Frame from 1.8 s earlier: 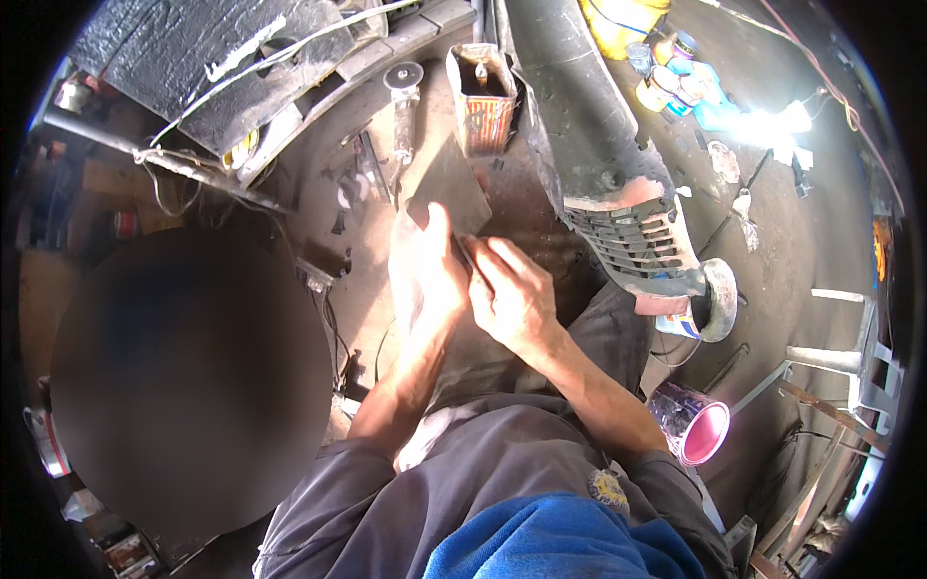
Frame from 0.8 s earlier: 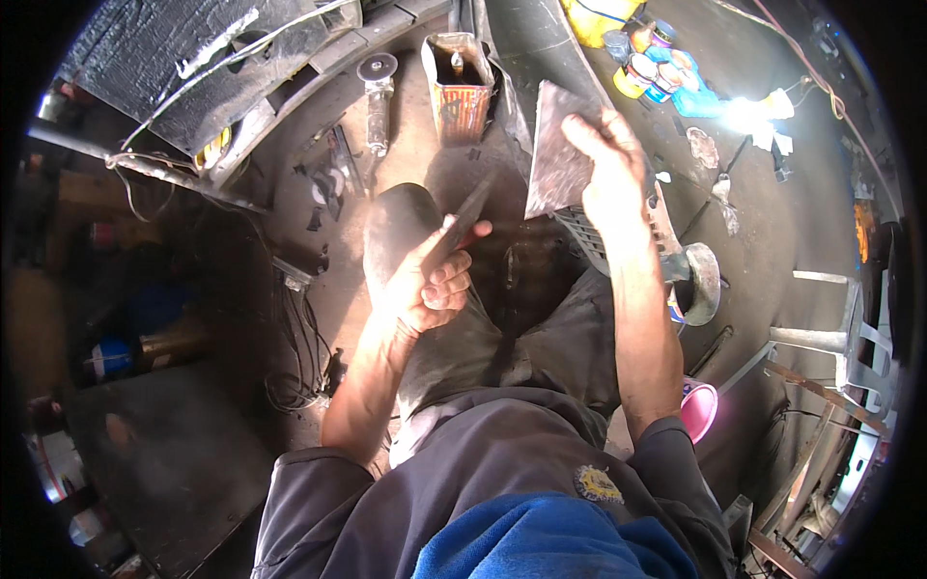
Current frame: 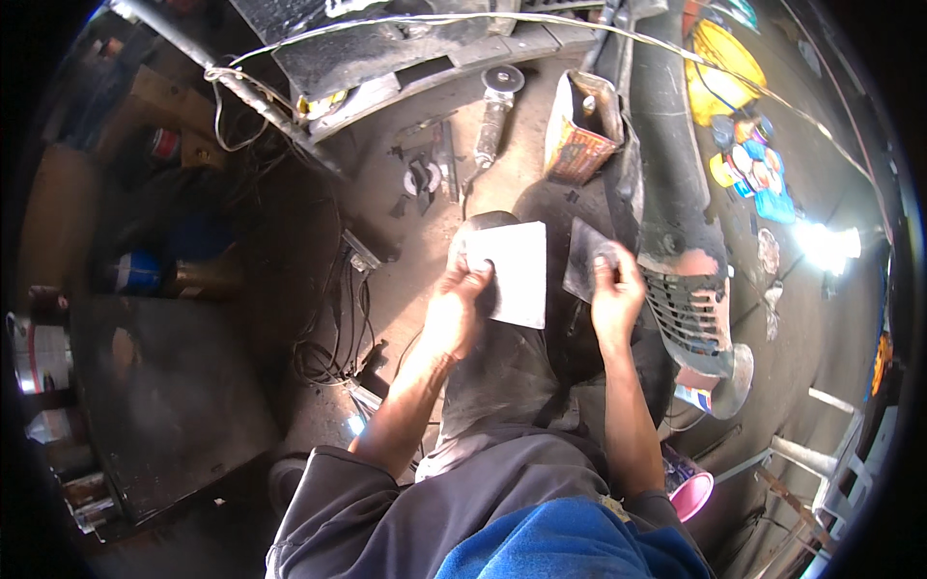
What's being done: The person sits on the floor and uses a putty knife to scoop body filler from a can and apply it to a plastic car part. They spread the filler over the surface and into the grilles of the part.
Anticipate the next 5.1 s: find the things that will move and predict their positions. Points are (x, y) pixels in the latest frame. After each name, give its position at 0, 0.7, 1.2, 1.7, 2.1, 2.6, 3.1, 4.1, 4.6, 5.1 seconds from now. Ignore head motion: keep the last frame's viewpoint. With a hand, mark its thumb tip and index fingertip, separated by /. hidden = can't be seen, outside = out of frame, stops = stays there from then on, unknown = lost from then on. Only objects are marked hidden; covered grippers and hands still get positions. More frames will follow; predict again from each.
left hand: (480, 267)/(479, 263) (353, 70)/(358, 76) (500, 244)/(466, 223) (571, 214)/(576, 205) (584, 238)/(589, 236) (584, 299)/(592, 318) (594, 267)/(614, 292) (612, 272)/(636, 285) (613, 275)/(638, 287) (618, 285)/(636, 295)
right hand: (601, 258)/(610, 242) (632, 405)/(652, 383) (629, 443)/(632, 459) (630, 467)/(649, 467) (711, 558)/(741, 563) (747, 445)/(779, 417) (751, 416)/(777, 385) (741, 379)/(755, 352) (684, 313)/(679, 296) (645, 303)/(648, 302)

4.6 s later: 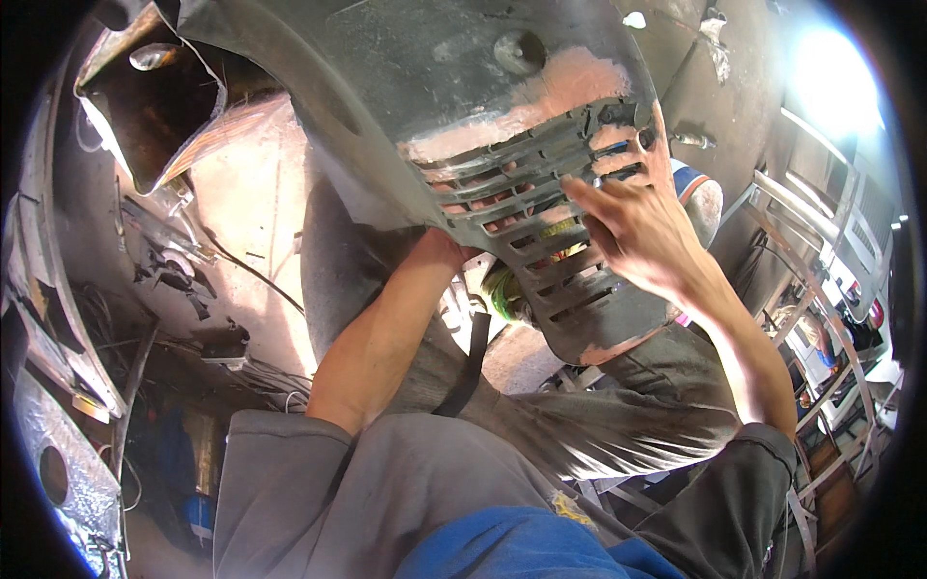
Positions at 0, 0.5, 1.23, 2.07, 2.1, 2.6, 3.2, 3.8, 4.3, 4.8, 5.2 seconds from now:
left hand: (451, 159)/(499, 152) (466, 160)/(502, 159) (462, 161)/(502, 160) (445, 174)/(505, 158) (444, 178)/(505, 157) (450, 157)/(511, 154) (406, 152)/(441, 151) (354, 297)/(316, 255) (399, 237)/(321, 195) (373, 240)/(302, 186) (369, 232)/(299, 182)
right hand: (594, 220)/(576, 185) (520, 218)/(525, 185) (519, 222)/(534, 172) (507, 244)/(542, 181) (501, 249)/(532, 186) (495, 216)/(527, 176) (749, 407)/(747, 368) (693, 413)/(720, 407) (686, 421)/(695, 405) (683, 453)/(707, 417) (699, 451)/(722, 392)

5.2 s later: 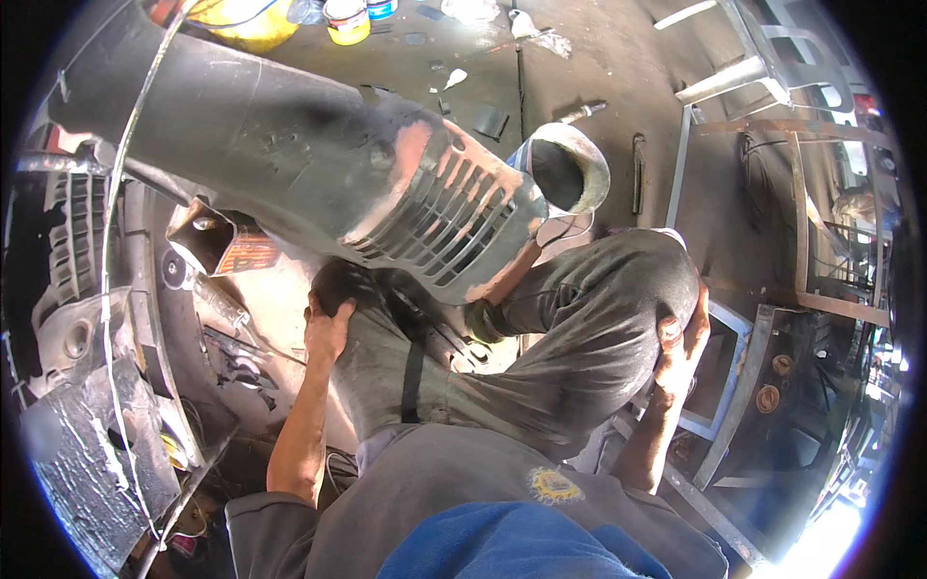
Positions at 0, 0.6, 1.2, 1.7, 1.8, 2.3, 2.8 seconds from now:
worn gray piece of sandpaper: (471, 9) (471, 9) (471, 9) (516, 65) (566, 72) (486, 372) (449, 260)
left hand: (352, 304)/(307, 291) (337, 288)/(332, 287) (354, 301)/(352, 303) (356, 308)/(352, 308) (354, 294)/(351, 293) (387, 355)/(412, 307) (377, 298)/(389, 282)
right hand: (666, 320)/(685, 260) (658, 159)/(673, 143) (465, 39)/(468, 40) (533, 53)/(529, 42) (578, 55)/(574, 41) (501, 341)/(494, 302) (417, 255)/(389, 239)

